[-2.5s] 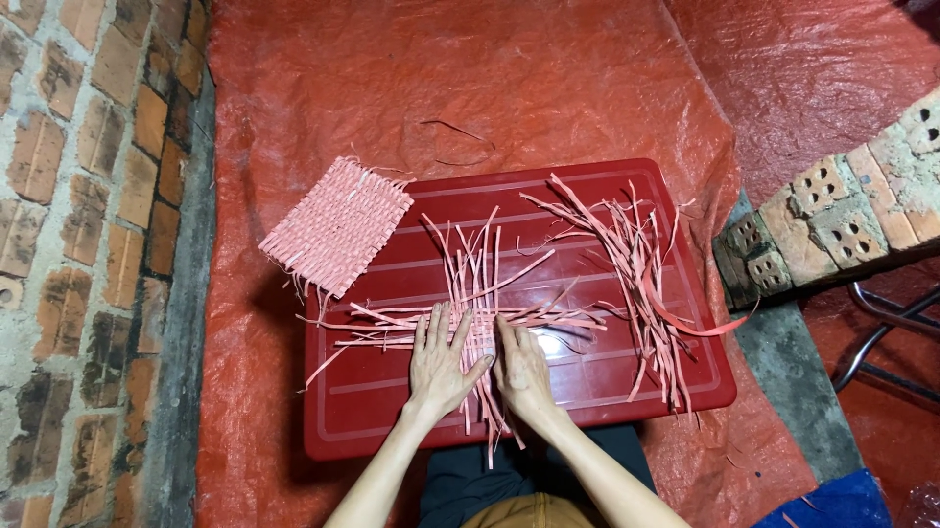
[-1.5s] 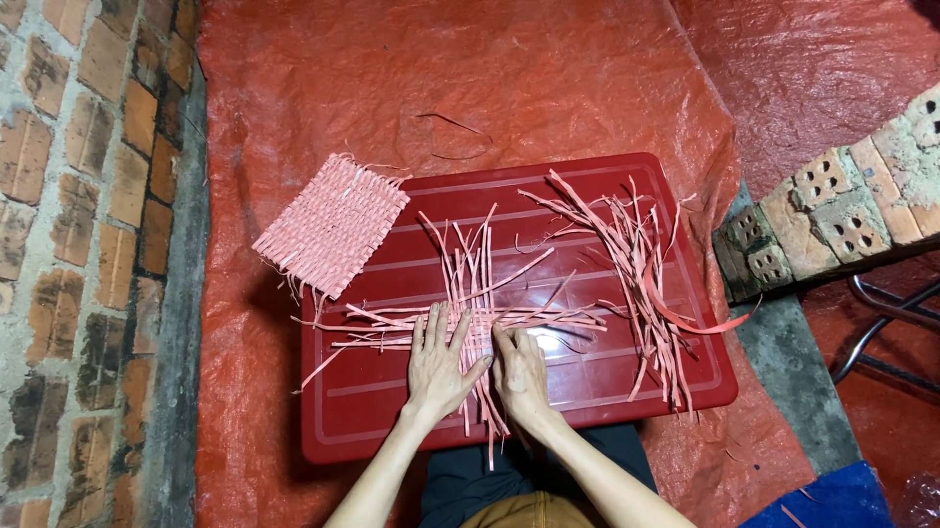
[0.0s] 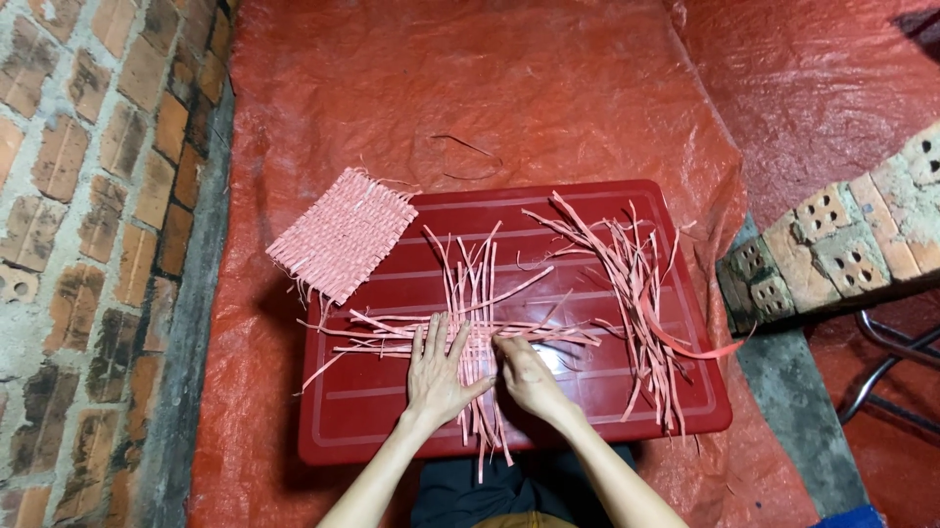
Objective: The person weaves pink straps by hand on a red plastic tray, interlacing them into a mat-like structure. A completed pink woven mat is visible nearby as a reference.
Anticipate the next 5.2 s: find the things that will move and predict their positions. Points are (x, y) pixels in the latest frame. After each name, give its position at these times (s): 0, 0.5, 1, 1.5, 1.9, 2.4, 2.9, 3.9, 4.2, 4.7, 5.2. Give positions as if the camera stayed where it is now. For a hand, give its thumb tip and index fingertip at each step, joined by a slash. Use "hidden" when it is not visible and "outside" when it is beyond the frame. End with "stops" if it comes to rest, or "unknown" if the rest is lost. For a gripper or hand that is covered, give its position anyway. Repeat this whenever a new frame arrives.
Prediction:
right hand: (508, 363)/(491, 343) (483, 303)/(480, 303) (481, 294)/(479, 298) (468, 290)/(470, 294) (457, 278)/(463, 286) (454, 276)/(459, 280) (457, 276)/(463, 280) (460, 291)/(454, 286) (455, 295)/(450, 288) (463, 294)/(467, 292) (461, 290)/(466, 295)

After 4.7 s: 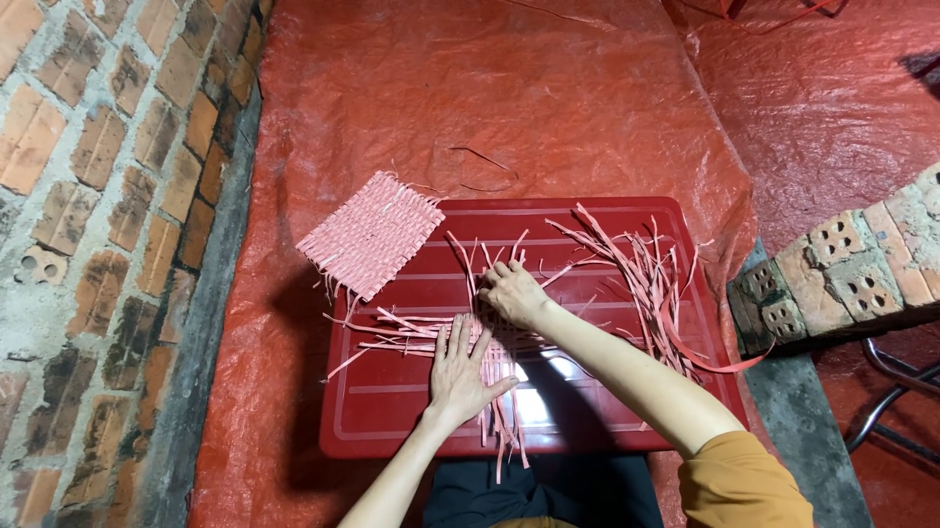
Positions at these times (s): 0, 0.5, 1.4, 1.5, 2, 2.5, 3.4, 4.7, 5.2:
right hand: (483, 298)/(487, 296) (481, 294)/(485, 300) (500, 300)/(492, 304) (498, 297)/(492, 302) (498, 313)/(496, 313) (509, 315)/(511, 311) (499, 308)/(494, 294) (502, 299)/(486, 279) (517, 302)/(499, 289)

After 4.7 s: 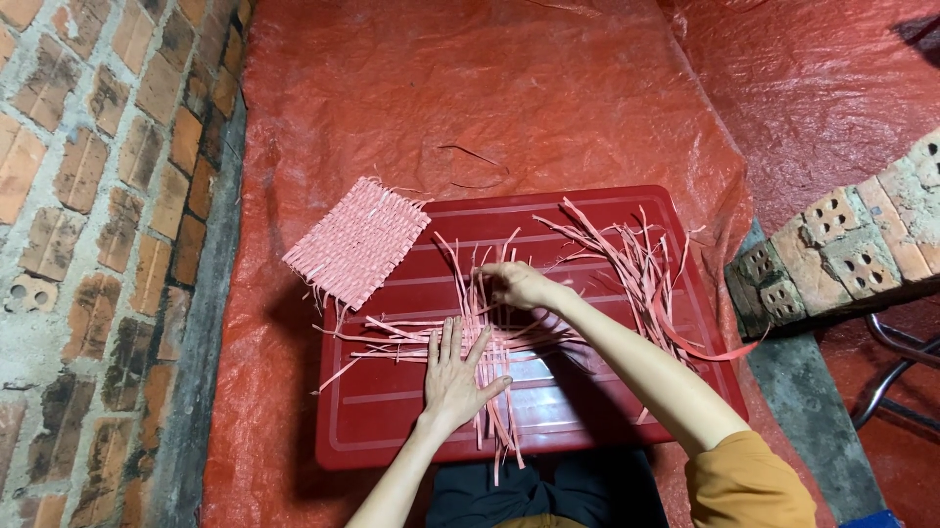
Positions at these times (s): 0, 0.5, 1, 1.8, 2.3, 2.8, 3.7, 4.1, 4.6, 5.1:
right hand: (494, 295)/(477, 275) (510, 297)/(491, 285) (509, 302)/(515, 297) (501, 304)/(508, 284) (537, 298)/(536, 303) (519, 307)/(524, 289) (498, 317)/(494, 311) (502, 318)/(502, 309) (513, 315)/(515, 308) (503, 306)/(505, 307)

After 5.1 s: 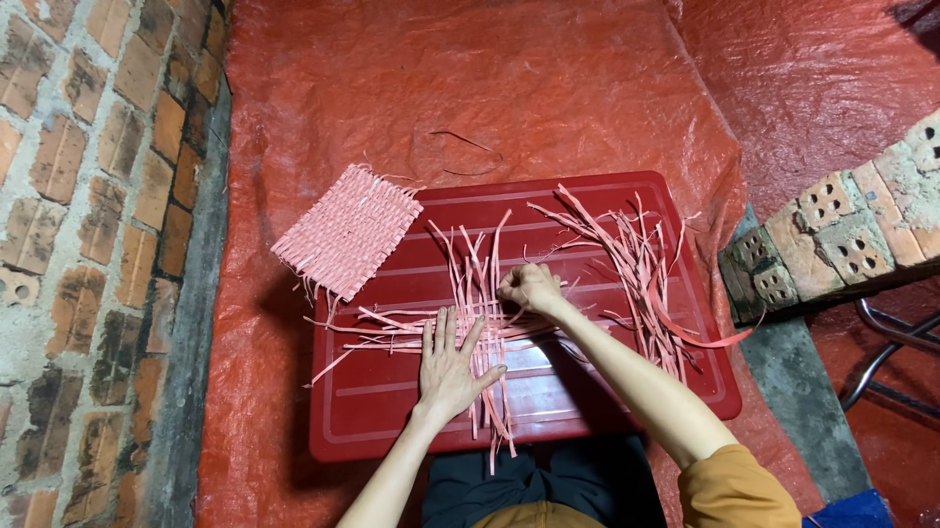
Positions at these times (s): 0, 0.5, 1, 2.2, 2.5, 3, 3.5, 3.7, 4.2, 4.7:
right hand: (500, 293)/(503, 293) (509, 301)/(509, 296) (511, 279)/(511, 279) (538, 282)/(515, 287) (533, 288)/(541, 294) (534, 290)/(534, 284) (512, 310)/(505, 297) (511, 311)/(506, 305) (508, 323)/(491, 304) (506, 326)/(494, 307)

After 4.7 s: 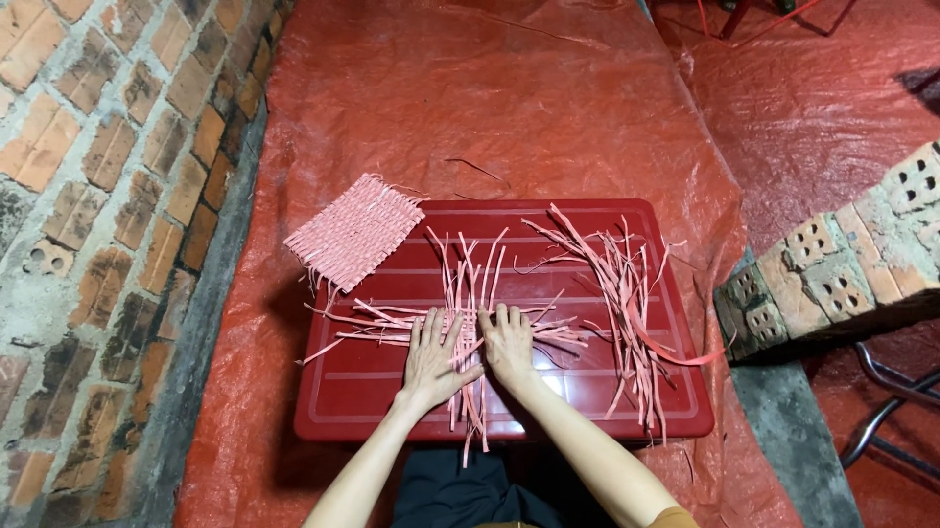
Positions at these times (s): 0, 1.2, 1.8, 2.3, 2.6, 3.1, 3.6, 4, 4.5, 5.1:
partly woven pink strap mat: (464, 331) (465, 329) (457, 322) (462, 324) (463, 326) (459, 329) (463, 322) (467, 311) stops
left hand: (485, 372)/(462, 316) (485, 368)/(461, 315) (479, 357)/(452, 308) (487, 360)/(458, 310) (483, 359)/(458, 310) (469, 350)/(449, 305) (452, 340)/(449, 307) (459, 331)/(454, 298) (464, 330)/(456, 297) (454, 325)/(456, 298)

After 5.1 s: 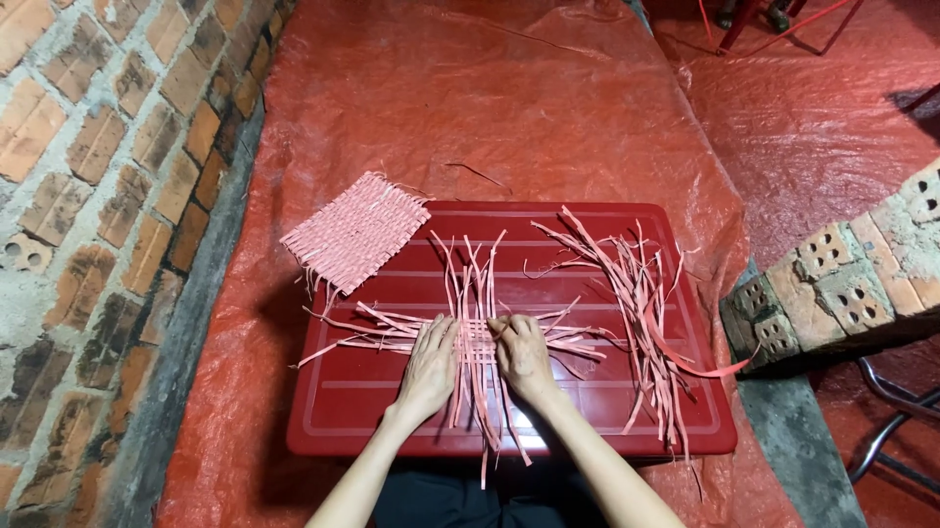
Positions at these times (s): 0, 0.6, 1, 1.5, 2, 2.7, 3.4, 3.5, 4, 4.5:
right hand: (500, 341)/(490, 326) (507, 351)/(492, 326) (502, 347)/(491, 325) (501, 344)/(488, 327) (501, 345)/(489, 324) (500, 341)/(491, 322) (510, 352)/(499, 307) (509, 355)/(500, 310) (508, 354)/(499, 308) (506, 353)/(496, 300)

